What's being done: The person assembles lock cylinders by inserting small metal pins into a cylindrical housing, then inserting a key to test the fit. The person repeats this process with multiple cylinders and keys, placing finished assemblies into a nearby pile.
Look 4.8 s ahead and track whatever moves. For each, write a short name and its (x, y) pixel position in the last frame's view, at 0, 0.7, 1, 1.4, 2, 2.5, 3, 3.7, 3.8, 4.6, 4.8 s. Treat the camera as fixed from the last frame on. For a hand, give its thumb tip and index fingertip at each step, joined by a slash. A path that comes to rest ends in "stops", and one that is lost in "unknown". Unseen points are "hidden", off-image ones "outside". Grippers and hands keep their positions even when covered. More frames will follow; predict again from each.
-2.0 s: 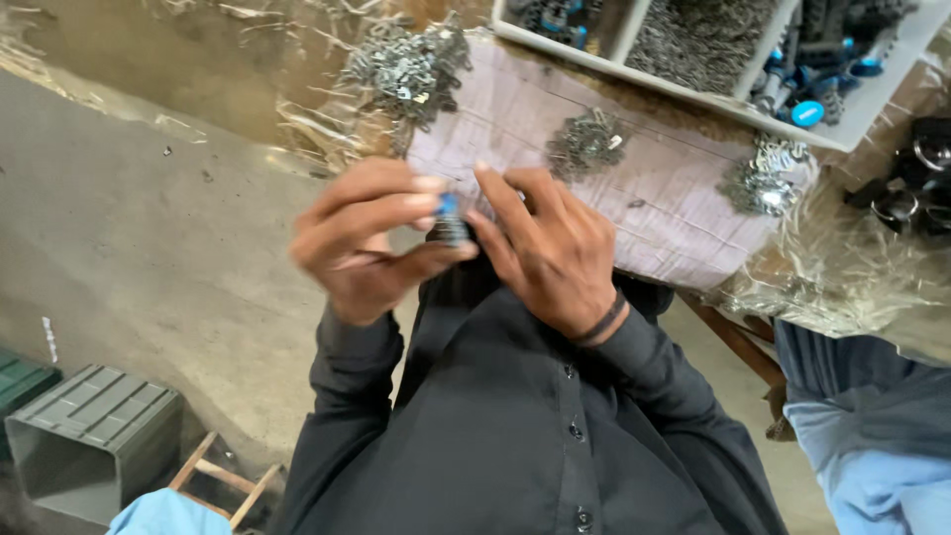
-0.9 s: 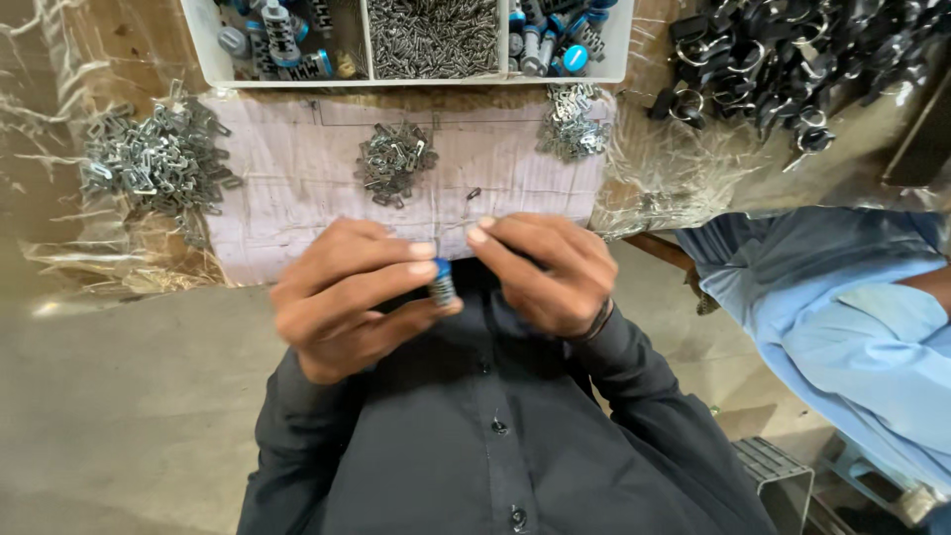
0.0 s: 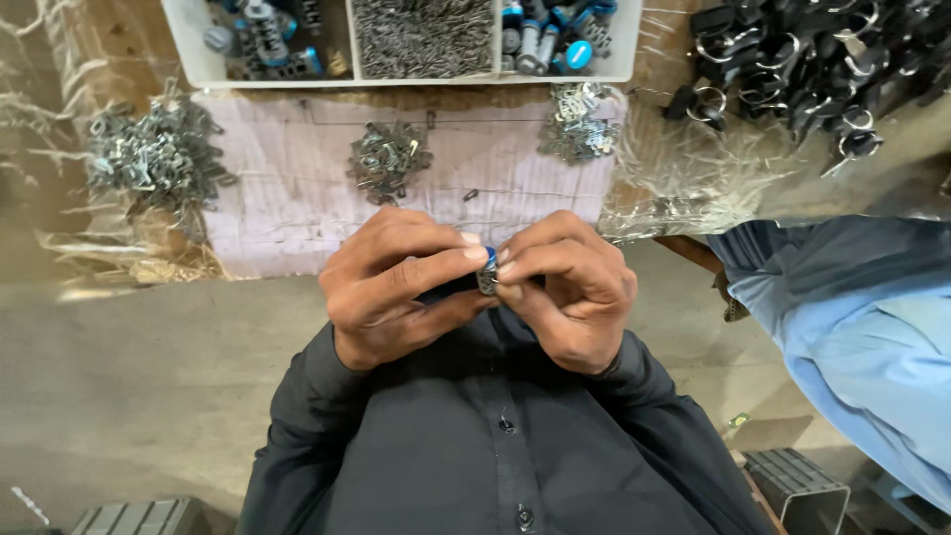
blue-capped lock cylinder: (487, 270) (497, 279) (480, 276) (414, 270) (406, 259) (471, 280) (493, 280) (510, 284) (491, 284) (449, 254) (457, 261)
left hand: (495, 290)/(475, 249) (507, 305)/(483, 260) (498, 302)/(471, 258) (437, 299)/(387, 256) (427, 292)/(378, 244) (483, 299)/(454, 259) (495, 297)/(480, 258) (511, 305)/(499, 269) (494, 307)/(476, 266) (456, 278)/(427, 233) (465, 284)/(438, 241)

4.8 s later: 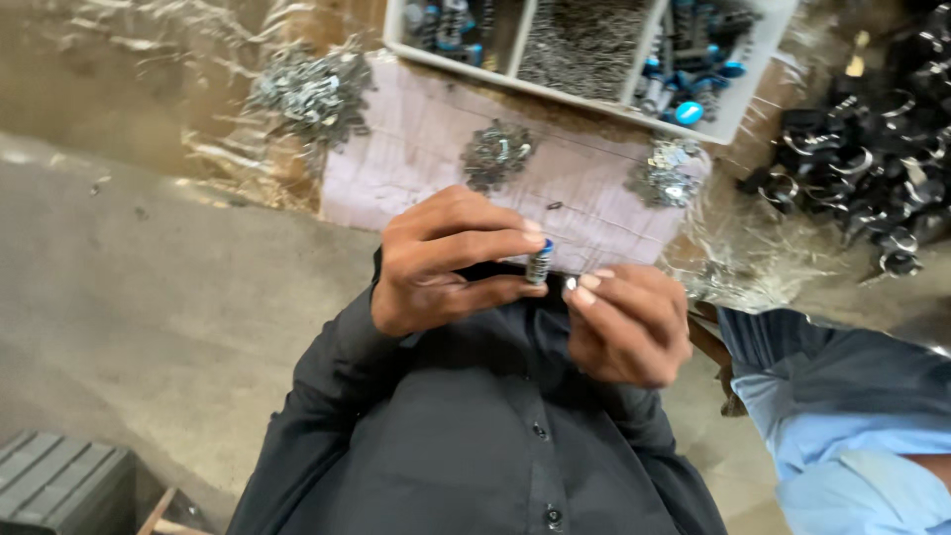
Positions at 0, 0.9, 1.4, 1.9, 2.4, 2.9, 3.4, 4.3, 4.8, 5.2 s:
blue-capped lock cylinder: (539, 262) (554, 261) (540, 237) (595, 264) (582, 232) (566, 248) (554, 249) (548, 246) (562, 246) (487, 195)
black-headed keys on a ring: (770, 186) (770, 186) (770, 186) (770, 186) (757, 208) (627, 258) (594, 253) (589, 247) (582, 245) (649, 229)
left hand: (535, 286)/(533, 237) (544, 274)/(549, 237) (538, 254)/(534, 215) (574, 279)/(602, 256) (565, 242)/(582, 224) (558, 256)/(572, 231) (555, 263)/(553, 232) (548, 262)/(548, 230) (547, 259)/(556, 231) (486, 206)/(480, 180)
right hand: (569, 277)/(582, 286) (560, 279)/(566, 257) (543, 287)/(559, 234) (588, 285)/(610, 259) (732, 195)/(766, 191) (617, 259)/(644, 242) (575, 260)/(587, 239) (573, 254)/(593, 227) (573, 250)/(589, 232) (651, 234)/(676, 217)

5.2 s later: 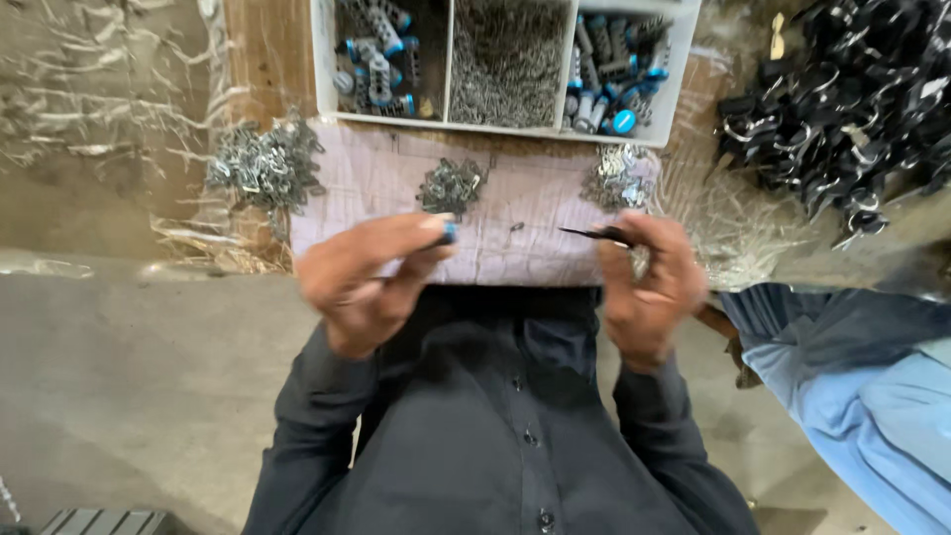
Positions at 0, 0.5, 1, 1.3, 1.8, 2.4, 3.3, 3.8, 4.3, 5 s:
blue-capped lock cylinder: (441, 233) (510, 244) (524, 253) (534, 254) (437, 224) (410, 231) (514, 269) (516, 258) (515, 260) (509, 263)
black-headed keys on a ring: (609, 235) (572, 208) (569, 214) (569, 214) (569, 214) (569, 214) (569, 214) (569, 214) (569, 214) (577, 258)
left hand: (444, 242)/(431, 222) (516, 253)/(509, 229) (517, 257)/(520, 224) (523, 258)/(531, 225) (442, 230)/(420, 199) (417, 233)/(385, 202) (496, 274)/(498, 256) (503, 274)/(507, 251) (498, 267)/(504, 246) (515, 272)/(508, 245)
right hand: (613, 238)/(634, 218) (568, 218)/(581, 199) (532, 267)/(536, 246) (542, 264)/(544, 251) (507, 269)/(514, 258) (448, 285)/(460, 244) (518, 288)/(541, 294) (524, 274)/(528, 275) (543, 263)/(569, 243) (569, 266)/(596, 253)

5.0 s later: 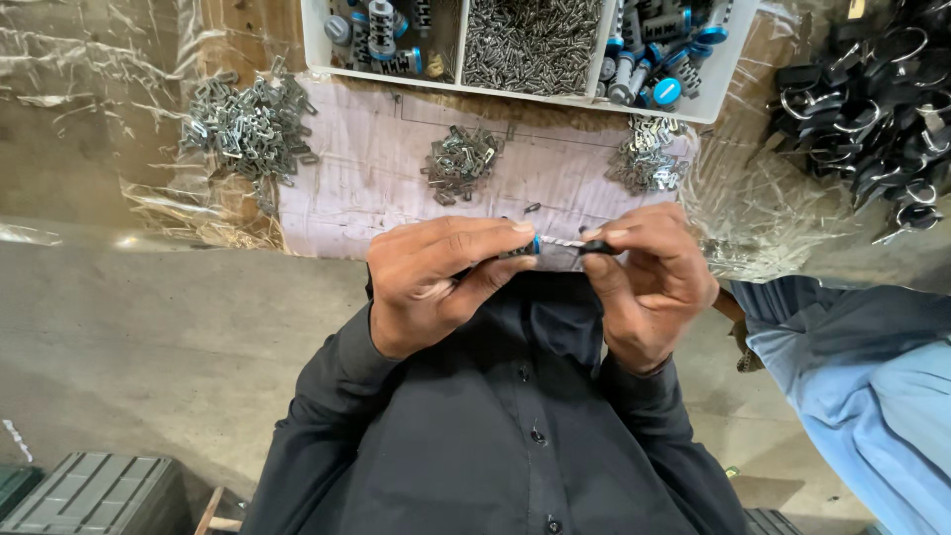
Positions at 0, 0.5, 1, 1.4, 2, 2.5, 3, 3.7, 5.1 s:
blue-capped lock cylinder: (520, 248) (517, 259) outside hidden hidden hidden hidden hidden hidden
black-headed keys on a ring: (597, 247) (558, 250) hidden hidden hidden hidden hidden hidden hidden
black-headed keys on a ring: hidden hidden hidden hidden outside (929, 150) (639, 241) (757, 180) hidden
left hand: (525, 258)/(521, 229) (525, 268)/(509, 239) (470, 239)/(454, 224) (471, 225)/(449, 203) (484, 222)/(464, 199) (534, 211)/(526, 186) (602, 239)/(621, 214) (518, 189)/(532, 159) (561, 103)/(613, 12)
right hand: (585, 252)/(616, 239) (551, 259)/(567, 237) (794, 134)/(826, 84) (799, 108)/(874, 68) outside outside (647, 252)/(673, 239) (740, 150)/(770, 150) (647, 6)/outside

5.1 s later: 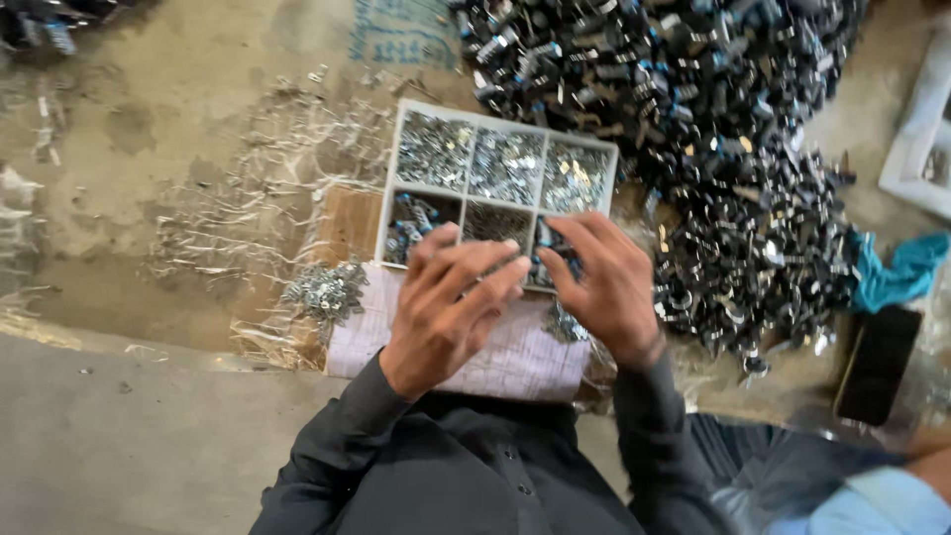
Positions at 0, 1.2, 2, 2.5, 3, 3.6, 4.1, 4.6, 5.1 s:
left hand: (505, 296)/(522, 262) (492, 250)/(485, 206) (495, 254)/(493, 223) (493, 256)/(491, 223) (494, 255)/(498, 228) (487, 251)/(483, 218) stops
right hand: (546, 254)/(552, 230) (512, 232)/(519, 222) (508, 241)/(509, 237) (511, 250)/(510, 240) (507, 253)/(508, 244) (510, 230)/(514, 223) (504, 253)/(506, 242) (496, 233)/(500, 222) (497, 228)/(508, 220)

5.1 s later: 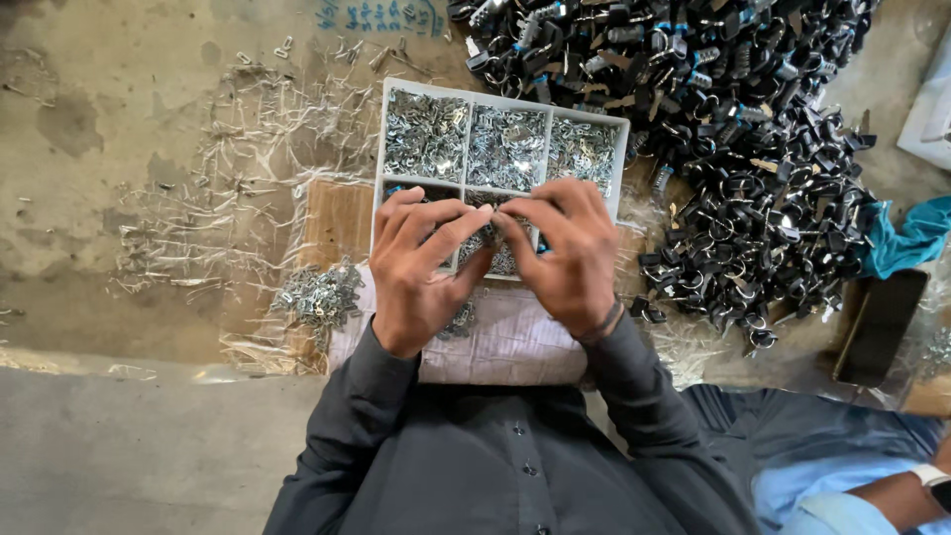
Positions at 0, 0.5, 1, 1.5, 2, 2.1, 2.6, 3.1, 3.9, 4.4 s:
left hand: (490, 245)/(487, 210) (496, 250)/(487, 214) (491, 251)/(487, 216) (487, 261)/(480, 223) (498, 257)/(485, 220) (498, 258)/(485, 221) (495, 257)/(486, 221) (488, 252)/(485, 216) (493, 247)/(489, 219) (473, 253)/(474, 226)
right hand: (499, 219)/(510, 209) (505, 231)/(508, 234) (494, 238)/(498, 232) (514, 233)/(515, 222) (504, 240)/(504, 241) (504, 240)/(504, 241) (498, 229)/(507, 215) (492, 218)/(498, 209) (501, 236)/(502, 231) (487, 242)/(488, 233)

